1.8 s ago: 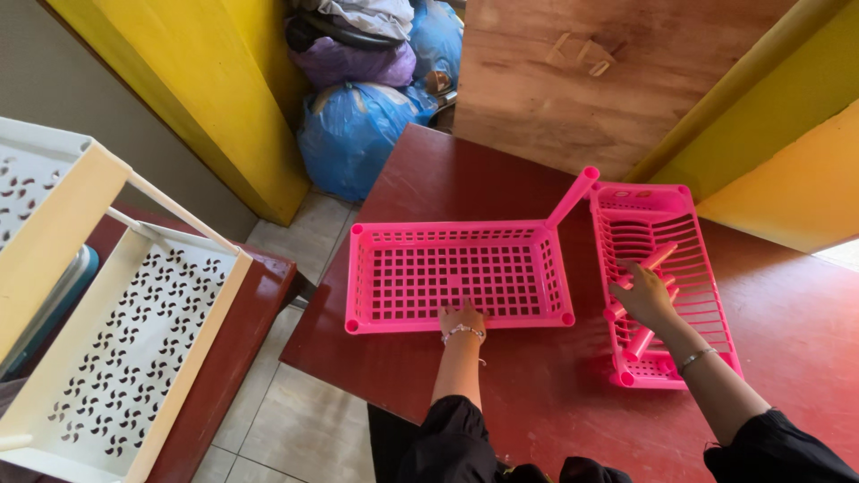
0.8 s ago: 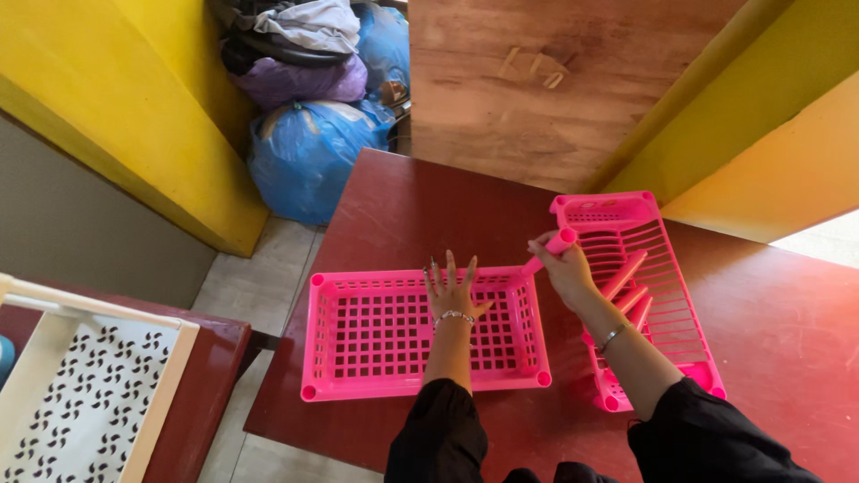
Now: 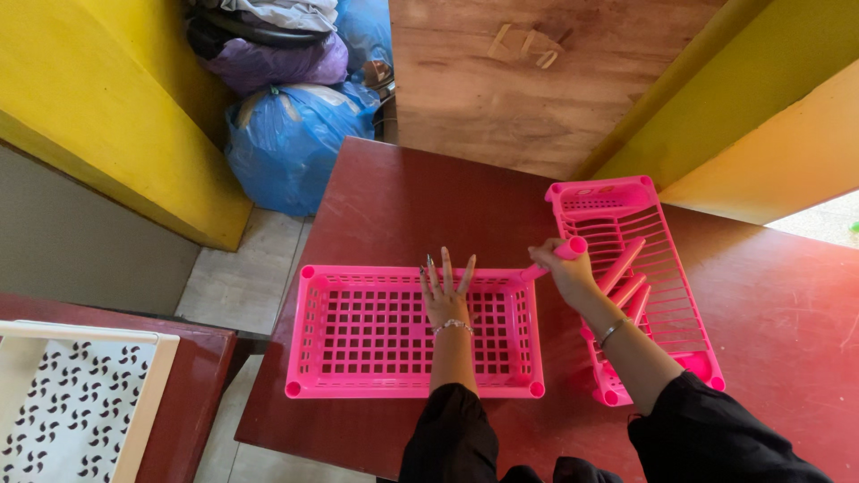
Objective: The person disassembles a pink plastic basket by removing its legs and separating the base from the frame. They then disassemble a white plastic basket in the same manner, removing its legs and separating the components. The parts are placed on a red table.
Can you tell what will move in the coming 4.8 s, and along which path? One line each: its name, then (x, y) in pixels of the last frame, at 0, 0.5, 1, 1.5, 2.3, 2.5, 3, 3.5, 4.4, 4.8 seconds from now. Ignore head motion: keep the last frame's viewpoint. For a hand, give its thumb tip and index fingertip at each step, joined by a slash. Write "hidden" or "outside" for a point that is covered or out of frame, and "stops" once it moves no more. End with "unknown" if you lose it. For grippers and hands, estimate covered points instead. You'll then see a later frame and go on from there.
pink lattice basket: (415, 331) (410, 329) (414, 331) (408, 334) (411, 336) (408, 345) (436, 300) (467, 281) (574, 287) (581, 280)
pink slatted dish rack: (632, 288) (632, 288) (632, 288) (632, 288) (632, 288) (632, 288) (628, 289) (661, 286) (594, 255) (602, 249)
pink plastic leg: (554, 259) (556, 269) (568, 271) (595, 243) (618, 319) stops
left hand: (476, 315)/(473, 254) (470, 314)/(474, 256) (471, 315)/(479, 257) (471, 324)/(473, 261) (369, 401)/(348, 368) (377, 419)/(358, 385) (403, 349)/(379, 309) (441, 340)/(409, 277) (499, 336)/(490, 284) (476, 349)/(470, 300)
right hand: (534, 246)/(546, 260) (543, 246)/(547, 261) (566, 242)/(559, 258) (577, 244)/(587, 228) (512, 384)/(511, 354) (543, 373)/(553, 340) (593, 373)/(601, 326) (641, 373)/(640, 340) (583, 366)/(605, 322) (606, 357)/(613, 313)

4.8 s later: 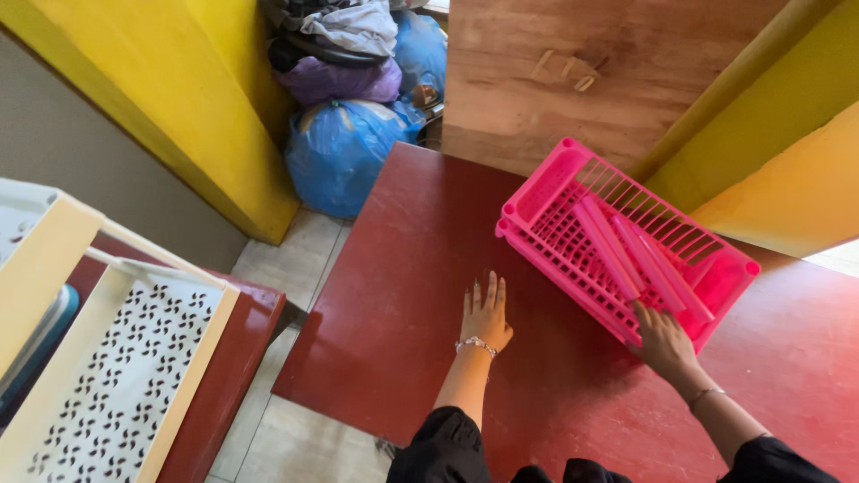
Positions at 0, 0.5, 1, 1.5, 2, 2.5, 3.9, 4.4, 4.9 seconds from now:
pink lattice basket: (607, 268) (609, 274) (621, 326) stops
pink slatted dish rack: (628, 241) (626, 246) (629, 272) stops
white perforated tray: (27, 255) (27, 255) (27, 255) (27, 255) (118, 275) (149, 266) (486, 236) (490, 239) (468, 224)
white perforated tray: (123, 382) (123, 382) (123, 382) (123, 382) (232, 358) (252, 343) (449, 312) (453, 316) (440, 310)
white tube leg: (161, 255) (161, 255) (161, 255) (161, 255) (199, 273) (229, 257) (561, 338) (562, 348) (549, 331)
left hand: (503, 324)/(500, 278) (426, 336)/(411, 291) (266, 340)/(214, 302) outside outside outside (317, 260)/(311, 198) (383, 258)/(360, 195) (535, 336)/(516, 309)
right hand: (629, 343)/(637, 301) (619, 337)/(651, 291) (501, 313)/(507, 275) (229, 297)/(218, 254) (62, 247)/(34, 191) (163, 208)/(160, 167) (604, 248)/(571, 263) (569, 339)/(553, 326) (563, 298)/(558, 310)

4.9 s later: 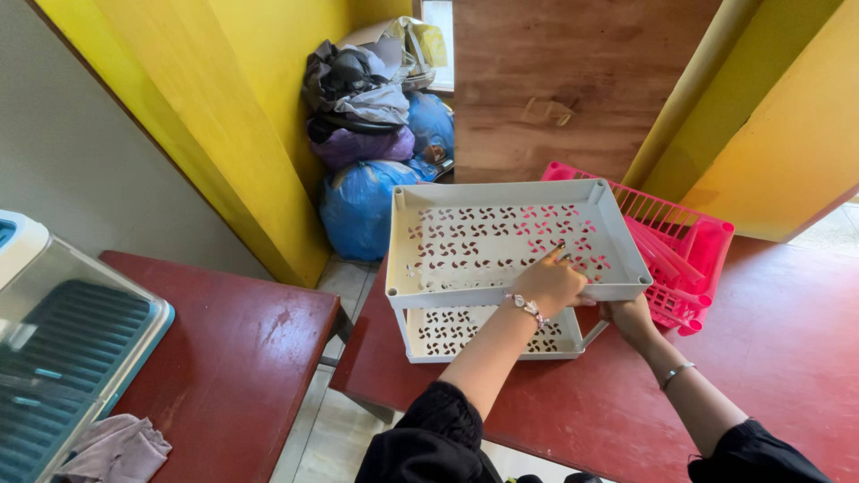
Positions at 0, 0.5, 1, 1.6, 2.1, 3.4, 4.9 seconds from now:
white perforated tray: (510, 241) (505, 240) (501, 234) (500, 234) (515, 238) (437, 233) (540, 126)
white perforated tray: (490, 329) (493, 327) (493, 329) (494, 323) (507, 326) (446, 322) (492, 306)
white tube leg: hidden hidden hidden hidden hidden (536, 271) (583, 323)
white tube leg: (597, 330) (598, 325) (593, 341) (584, 332) (604, 333) (488, 351) (479, 347)
left hand: (590, 306)/(570, 289) (589, 298)/(577, 290) (578, 294)/(549, 276) (568, 296)/(538, 289) (596, 301)/(563, 291) (447, 286)/(439, 256) (647, 221)/(602, 224)
right hand: (607, 287)/(604, 298) (606, 281)/(600, 293) (588, 305)/(592, 309) (577, 300)/(572, 300) (607, 293)/(600, 292) (543, 257)/(537, 234) (596, 270)/(611, 299)

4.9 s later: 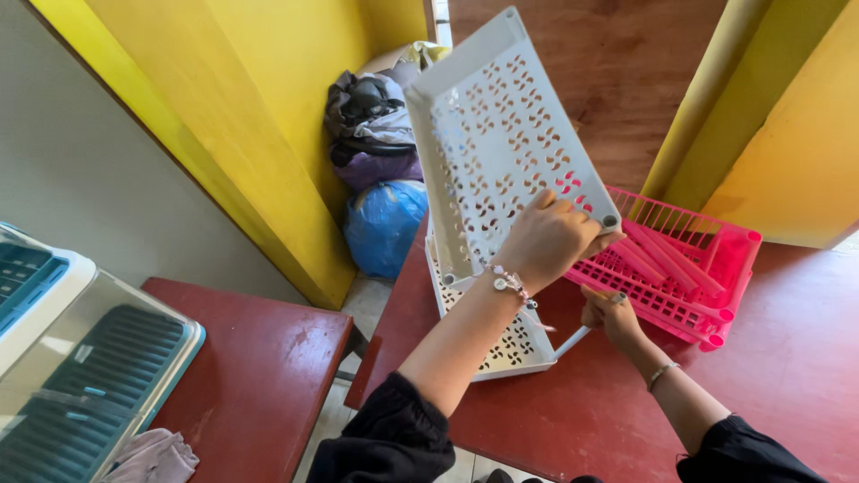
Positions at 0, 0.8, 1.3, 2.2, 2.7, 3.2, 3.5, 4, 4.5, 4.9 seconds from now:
white perforated tray: (507, 154) (587, 261) (729, 251) outside (851, 420) (856, 403) (835, 429) stops
white perforated tray: (490, 322) (480, 305) (480, 305) (480, 305) (480, 305) (480, 305) (480, 305) (462, 299) (481, 298) (482, 298)
white tube leg: (577, 338) hidden hidden (567, 315) (567, 315) (567, 315) (567, 315) (549, 320) (559, 338) (561, 336)
left hand: (619, 239)/(580, 243) (650, 396)/(617, 367) (670, 333)/(654, 292) (740, 419)/(734, 384) (731, 447)/(720, 418) (719, 387)/(725, 365) (651, 381)/(661, 359) (498, 365)/(486, 346) (498, 369)/(488, 353) (499, 368)/(490, 353)
right hand: (589, 285)/(605, 314) (703, 268)/(657, 270) (758, 299)/(752, 293) (850, 426)/(855, 422) (825, 459)/(816, 445) (850, 433)/outside (714, 334)/(763, 316) (529, 306)/(537, 323) (534, 327)/(556, 346) (553, 310)/(546, 334)

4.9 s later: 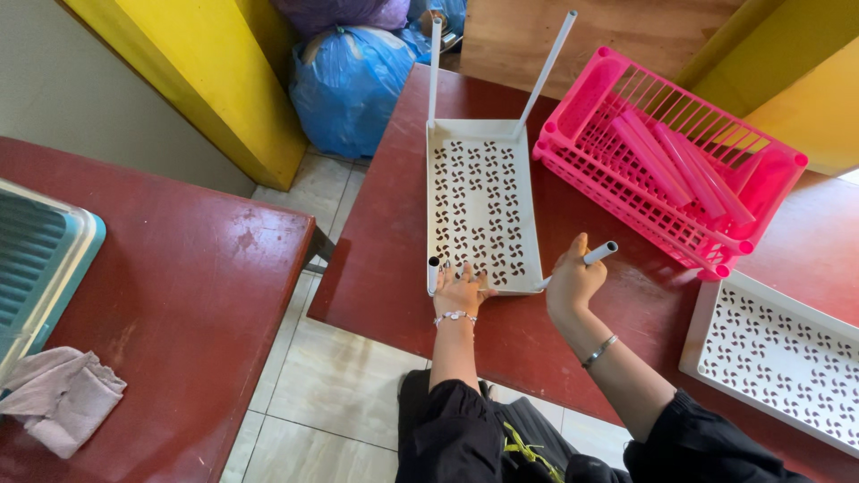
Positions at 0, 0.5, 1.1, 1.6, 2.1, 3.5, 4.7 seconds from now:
white tube leg: (580, 264) (575, 265) (586, 274) (589, 265) (579, 271) (769, 345) (781, 315)
left hand: (498, 290)/(484, 271) (498, 289)/(485, 271) (500, 288)/(488, 268) (508, 292)/(490, 258) (518, 294)/(505, 245) (603, 299)/(626, 265) (663, 344)/(696, 336)
right hand: (582, 237)/(571, 266) (546, 258)/(575, 277) (559, 249)/(586, 280) (565, 242)/(569, 268) (556, 255)/(581, 280) (842, 367)/(785, 357) (784, 365)/(789, 372)

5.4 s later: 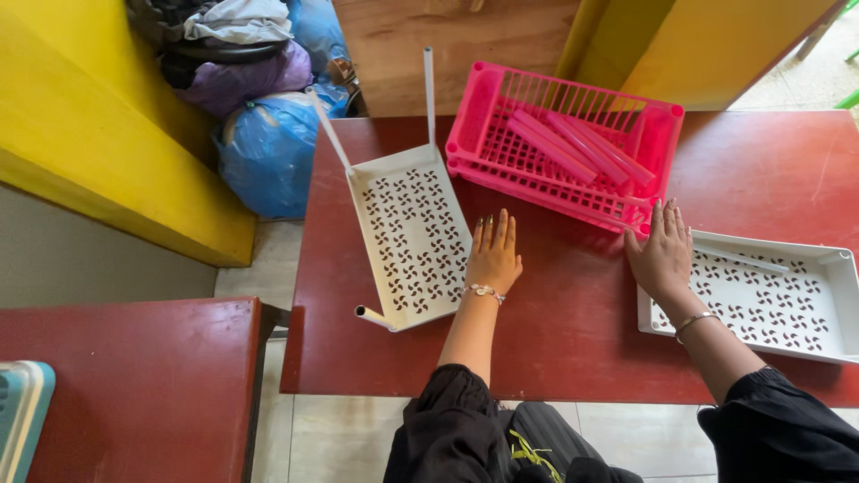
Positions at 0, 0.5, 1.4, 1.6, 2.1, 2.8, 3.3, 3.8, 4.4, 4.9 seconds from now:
white perforated tray: (413, 239) (413, 239) (395, 270) (398, 266) (400, 275) (414, 281) (445, 279) (450, 279) (456, 283) (432, 279)
white tube leg: (374, 318) (337, 321) (267, 326) (260, 317) (210, 274) (231, 260) (279, 249) (282, 250) (261, 256) (261, 256)
white tube leg: (429, 101) (429, 101) (429, 101) (475, 159) (491, 219) (510, 241) (550, 247) (562, 255) (565, 259) (541, 252)
left hand: (519, 256)/(510, 215) (397, 260)/(376, 231) (313, 282)/(296, 295) (312, 271)/(296, 285) (241, 227)/(261, 256) (268, 218)/(284, 246) (314, 209)/(326, 238) (315, 207)/(327, 233) (322, 220)/(275, 231) (468, 318)/(432, 282)
right hand: (627, 229)/(662, 199) (473, 248)/(491, 200) (480, 195)/(527, 160) (484, 156)/(527, 117) (521, 165)/(529, 195) (549, 198)/(563, 223) (604, 192)/(597, 224) (604, 201)/(596, 223) (598, 213)/(602, 236) (572, 213)/(585, 239)

